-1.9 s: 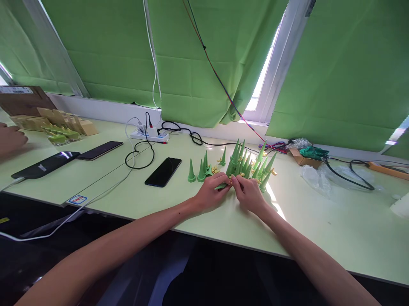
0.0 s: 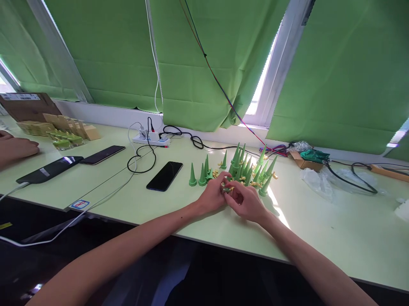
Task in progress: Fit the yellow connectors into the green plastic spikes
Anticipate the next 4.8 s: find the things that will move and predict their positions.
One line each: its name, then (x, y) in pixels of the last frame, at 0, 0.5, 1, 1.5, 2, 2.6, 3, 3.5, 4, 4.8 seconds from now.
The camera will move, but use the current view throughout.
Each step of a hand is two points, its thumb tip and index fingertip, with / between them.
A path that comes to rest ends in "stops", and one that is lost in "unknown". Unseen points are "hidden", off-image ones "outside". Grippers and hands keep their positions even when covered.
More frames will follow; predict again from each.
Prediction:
green plastic spike: (226, 189) (228, 189) (235, 188) (237, 190) (237, 191) hidden hidden hidden hidden hidden
left hand: (228, 195)/(233, 180) (234, 195)/(234, 181) (232, 198)/(235, 179) (225, 190)/(230, 188) (226, 193)/(231, 193) (220, 181)/(223, 177) (218, 185)/(222, 184) (217, 182)/(217, 180) stops
right hand: (227, 196)/(224, 190) (232, 184)/(233, 192) (238, 179)/(238, 186) (239, 179)/(239, 184) (239, 180)/(236, 175) (232, 189)/(226, 189) (228, 193)/(222, 193) (227, 194)/(219, 187) stops

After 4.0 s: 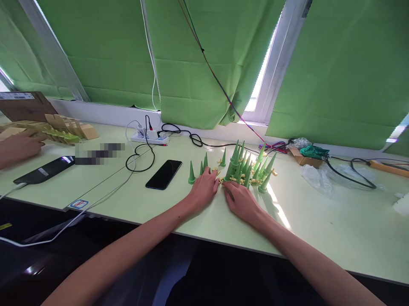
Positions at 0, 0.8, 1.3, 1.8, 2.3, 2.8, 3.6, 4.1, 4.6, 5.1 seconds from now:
left hand: (219, 178)/(216, 179) (219, 179)/(218, 178) (219, 171)/(218, 168) (225, 173)/(222, 173) (222, 174)/(222, 177) (221, 174)/(222, 174) (219, 173)/(221, 175) (222, 174)/(219, 180) stops

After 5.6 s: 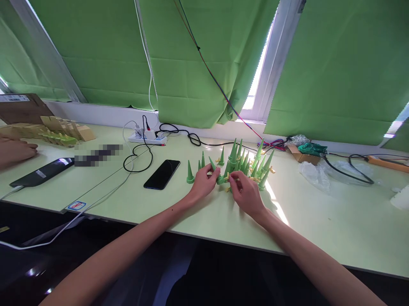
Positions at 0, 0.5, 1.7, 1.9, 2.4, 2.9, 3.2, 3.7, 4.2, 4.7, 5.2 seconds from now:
green plastic spike: (216, 172) (219, 174) (219, 174) (219, 174) (219, 175) (219, 174) (219, 174) (217, 175) (216, 176) (216, 180) (216, 180)
left hand: (221, 168)/(215, 177) (226, 170)/(217, 179) (226, 172)/(223, 176) (227, 172)/(224, 176) (227, 174)/(223, 177) (227, 175)/(222, 179) (226, 175)/(221, 179) (223, 176)/(221, 179) (224, 177)/(220, 176) (177, 162)/(171, 163) unknown
right hand: (231, 179)/(230, 180) (231, 179)/(229, 181) (230, 179)/(229, 179) (230, 179)/(229, 179) (230, 178)/(229, 181) (231, 178)/(231, 186) (228, 179)/(228, 183) (227, 182)/(225, 179) (226, 186)/(224, 188) (222, 194)/(222, 199) (222, 194)/(222, 199)

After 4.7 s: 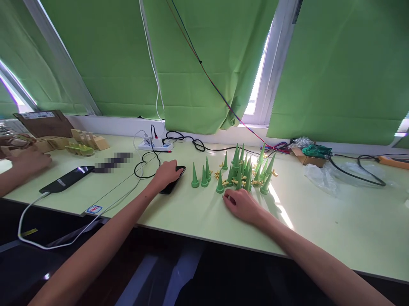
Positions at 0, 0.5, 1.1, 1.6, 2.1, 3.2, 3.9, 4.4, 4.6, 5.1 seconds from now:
right hand: (226, 197)/(226, 202) (226, 198)/(227, 203) (227, 198)/(227, 203) (227, 198)/(226, 203) (227, 198)/(227, 203) (228, 197)/(228, 201) (230, 190)/(226, 182) (229, 190)/(228, 193) (231, 188)/(229, 191) (230, 187)/(228, 189)

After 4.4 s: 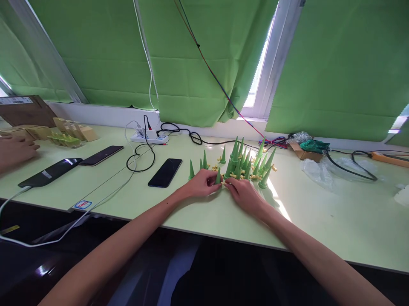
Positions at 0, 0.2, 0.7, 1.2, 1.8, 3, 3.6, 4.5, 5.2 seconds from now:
left hand: (220, 186)/(220, 186) (221, 184)/(220, 183) (221, 170)/(211, 180) (222, 172)/(211, 181) (224, 174)/(214, 183) (225, 177)/(215, 184) stops
right hand: (227, 184)/(225, 187) (228, 182)/(226, 186) (228, 181)/(225, 183) (227, 183)/(222, 184) (227, 182)/(223, 181) (227, 182)/(223, 184) (227, 183)/(230, 191) (228, 181)/(230, 191) (228, 182)/(233, 192)

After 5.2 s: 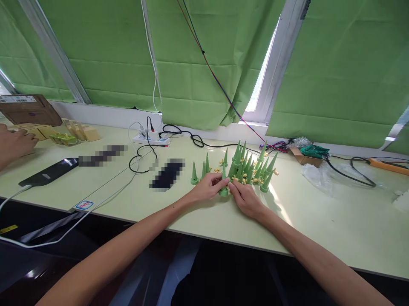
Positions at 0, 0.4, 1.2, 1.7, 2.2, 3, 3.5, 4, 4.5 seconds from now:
left hand: (230, 180)/(219, 188) (231, 183)/(220, 190) (229, 179)/(220, 187) (231, 180)/(220, 188) (228, 175)/(218, 185) (230, 180)/(217, 187) (230, 176)/(219, 185) (231, 182)/(221, 189) (230, 182)/(229, 185)
right hand: (230, 185)/(235, 195) (231, 184)/(237, 198) (231, 186)/(235, 194) (231, 186)/(237, 196) (229, 185)/(226, 185) (231, 185)/(237, 195) (230, 184)/(233, 193) (231, 184)/(234, 194) (233, 179)/(238, 193)

